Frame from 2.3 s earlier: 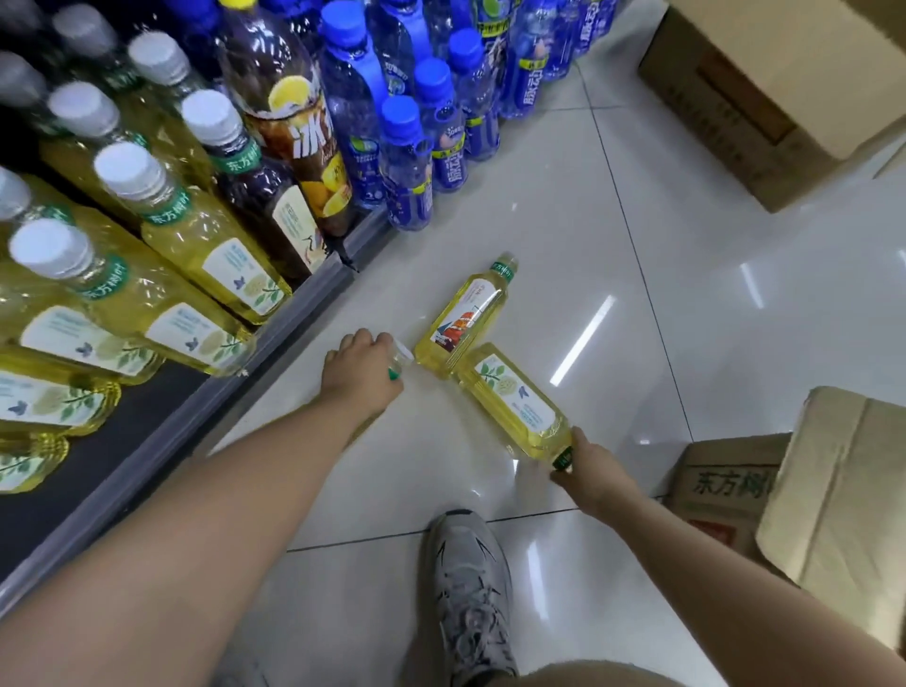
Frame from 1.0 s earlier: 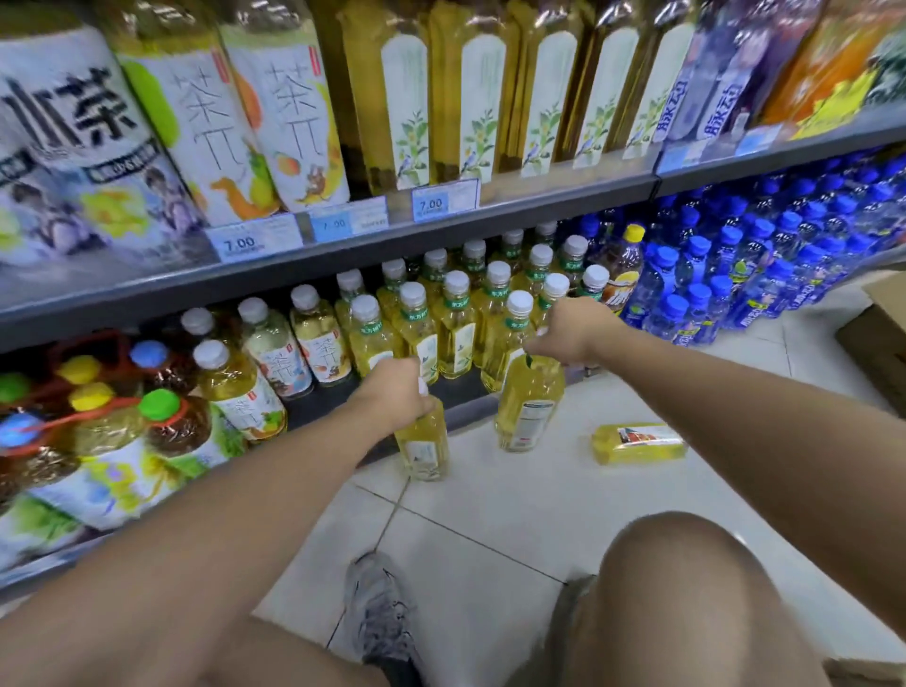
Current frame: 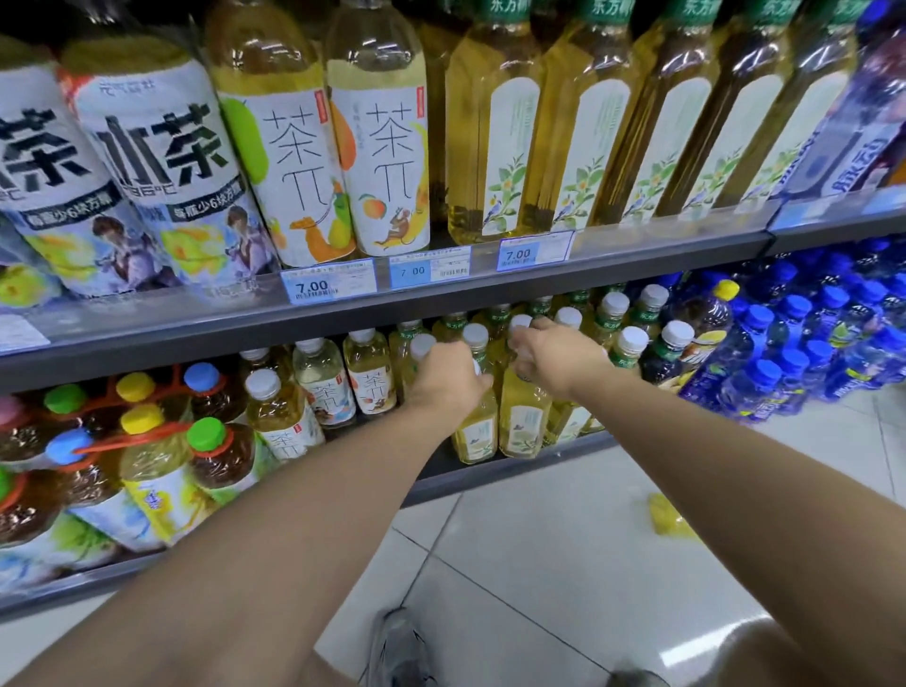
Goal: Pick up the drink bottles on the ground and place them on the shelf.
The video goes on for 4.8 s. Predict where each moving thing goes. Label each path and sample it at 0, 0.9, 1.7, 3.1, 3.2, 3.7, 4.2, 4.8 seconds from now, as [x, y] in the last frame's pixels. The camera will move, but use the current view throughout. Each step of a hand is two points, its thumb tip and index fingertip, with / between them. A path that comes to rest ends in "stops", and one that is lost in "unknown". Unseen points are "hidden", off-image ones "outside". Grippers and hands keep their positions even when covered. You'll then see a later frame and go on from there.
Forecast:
square yellow tea bottle, red picture label: [671, 516] hidden [718, 518] [518, 465] [489, 448] [446, 421] [438, 432] [437, 433]
left hand: [488, 370]/[468, 369] [494, 398]/[481, 364] [736, 507]/[733, 493] [541, 528]/[492, 471] [496, 506]/[455, 463] [430, 448]/[422, 431] [419, 473]/[417, 457] [100, 586]/[72, 603]
right hand: [519, 360]/[515, 344] [537, 385]/[531, 345] [833, 570]/[824, 562] [537, 444]/[580, 460] [487, 438]/[526, 443] [423, 397]/[439, 385] [435, 404]/[435, 373] [152, 487]/[178, 476]

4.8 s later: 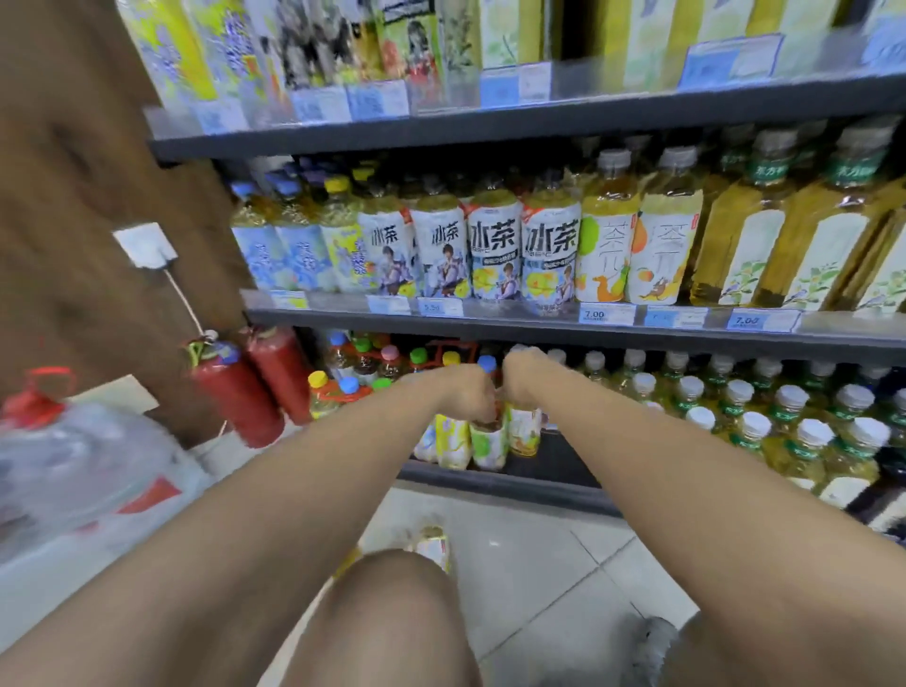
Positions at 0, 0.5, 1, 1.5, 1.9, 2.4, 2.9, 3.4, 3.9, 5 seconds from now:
Tea π bottle, pink peach label: hidden hidden [305, 680] [305, 680] outside [295, 657] [353, 627] [507, 478] [558, 432] [562, 419]
Tea π bottle, orange fruit label: hidden [337, 664] [337, 664] [337, 664] [335, 669] [347, 659] [431, 593] [576, 473] [598, 430] [601, 420]
left hand: [489, 415]/[474, 419] [379, 456]/[379, 451] [313, 578]/[309, 586] outside outside [261, 681]/[237, 675] [329, 598]/[336, 571] [497, 447]/[504, 427] [544, 402]/[570, 392] [521, 428]/[543, 397]
right hand: [503, 388]/[513, 388] [402, 432]/[416, 431] [325, 585]/[337, 568] [302, 679]/[307, 656] [305, 685]/[312, 653] [322, 650]/[326, 630] [413, 562]/[416, 549] [564, 425]/[582, 422] [597, 393]/[608, 396] [594, 435]/[594, 410]

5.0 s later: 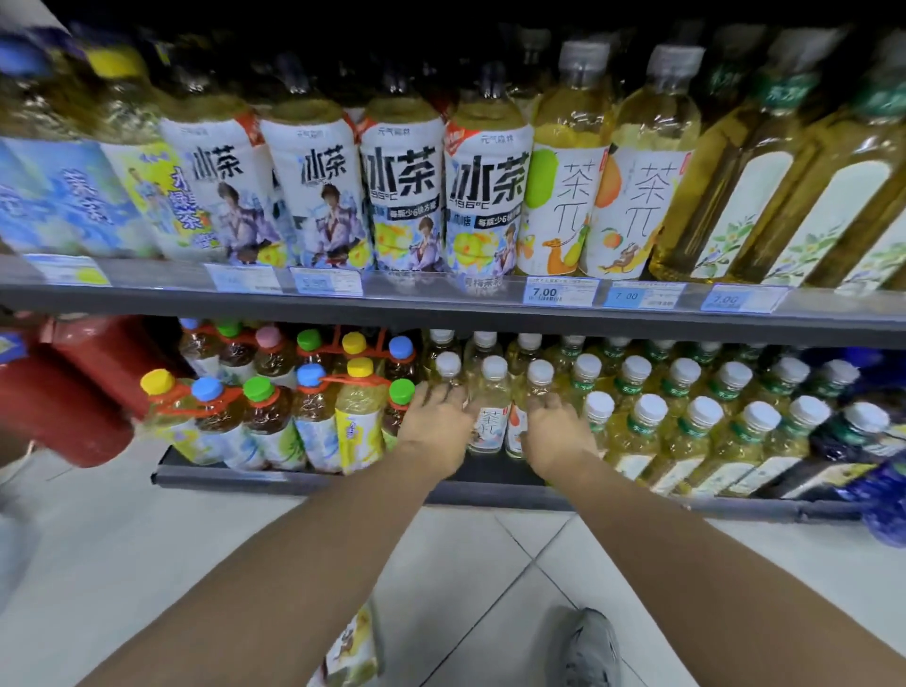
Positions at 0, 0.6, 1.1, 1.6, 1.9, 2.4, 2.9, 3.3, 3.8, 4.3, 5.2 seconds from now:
amber Tea π bottle, green label: [235, 620] [235, 620] [235, 620] [237, 615] [208, 631] [270, 593] [415, 512] [452, 439] [450, 443] [445, 428] [445, 428]
pale Tea π bottle, blue and pink label: [290, 645] [290, 645] [295, 648] [302, 656] [289, 660] [354, 578] [509, 494] [504, 441] [490, 443] stops
Tea π bottle, yellow and orange label: [353, 644] [353, 644] [353, 644] [353, 644] [353, 644] [353, 644] [353, 644] [353, 644] [353, 644] [353, 644] [351, 611]
left hand: [448, 436]/[474, 392] [215, 641]/[226, 611] [196, 636]/[194, 594] [210, 621]/[202, 590] [184, 609]/[166, 589] [250, 549]/[212, 545] [424, 473]/[407, 449] [461, 413]/[455, 387] [457, 413]/[449, 390] [433, 436]/[420, 410] [371, 578]/[330, 587]
right hand: [536, 439]/[534, 405] [345, 583]/[340, 558] [276, 575]/[282, 562] [251, 588]/[289, 577] [266, 593]/[305, 569] [347, 524]/[382, 524] [522, 433]/[547, 460] [517, 394]/[524, 417] [481, 388]/[506, 411] [491, 463]/[509, 472] [386, 578]/[396, 587]

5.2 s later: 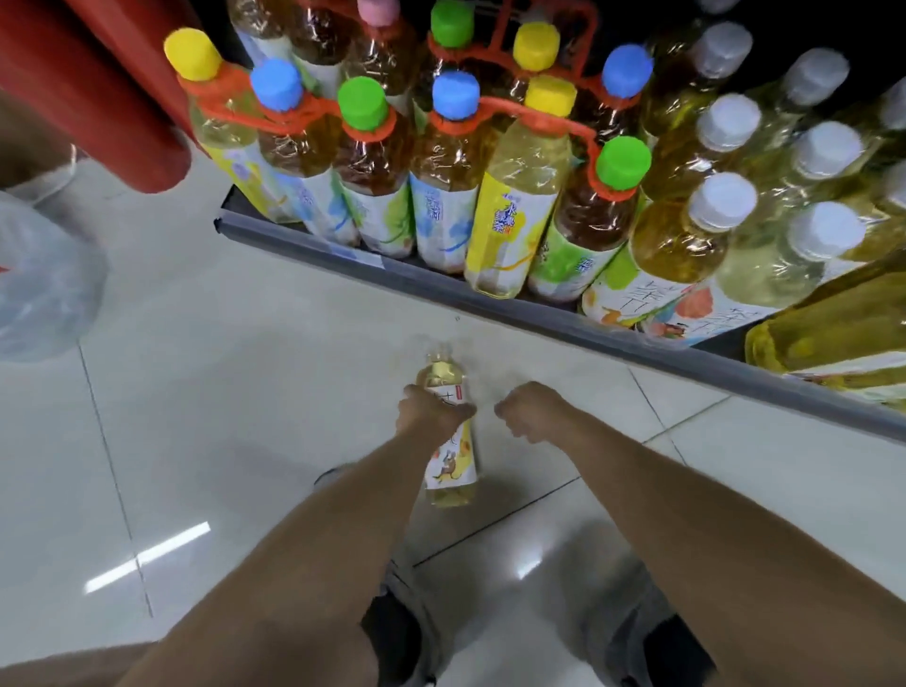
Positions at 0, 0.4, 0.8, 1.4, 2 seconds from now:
Tea π bottle, yellow and orange label: [449, 432] [471, 442] [676, 483] outside [903, 324]
left hand: [477, 406]/[425, 399] [508, 432]/[459, 394] [702, 523]/[641, 407] [787, 261]/[846, 210] [792, 273]/[840, 214]
right hand: [494, 411]/[506, 424] [489, 364]/[509, 367] [690, 404]/[746, 423] outside outside

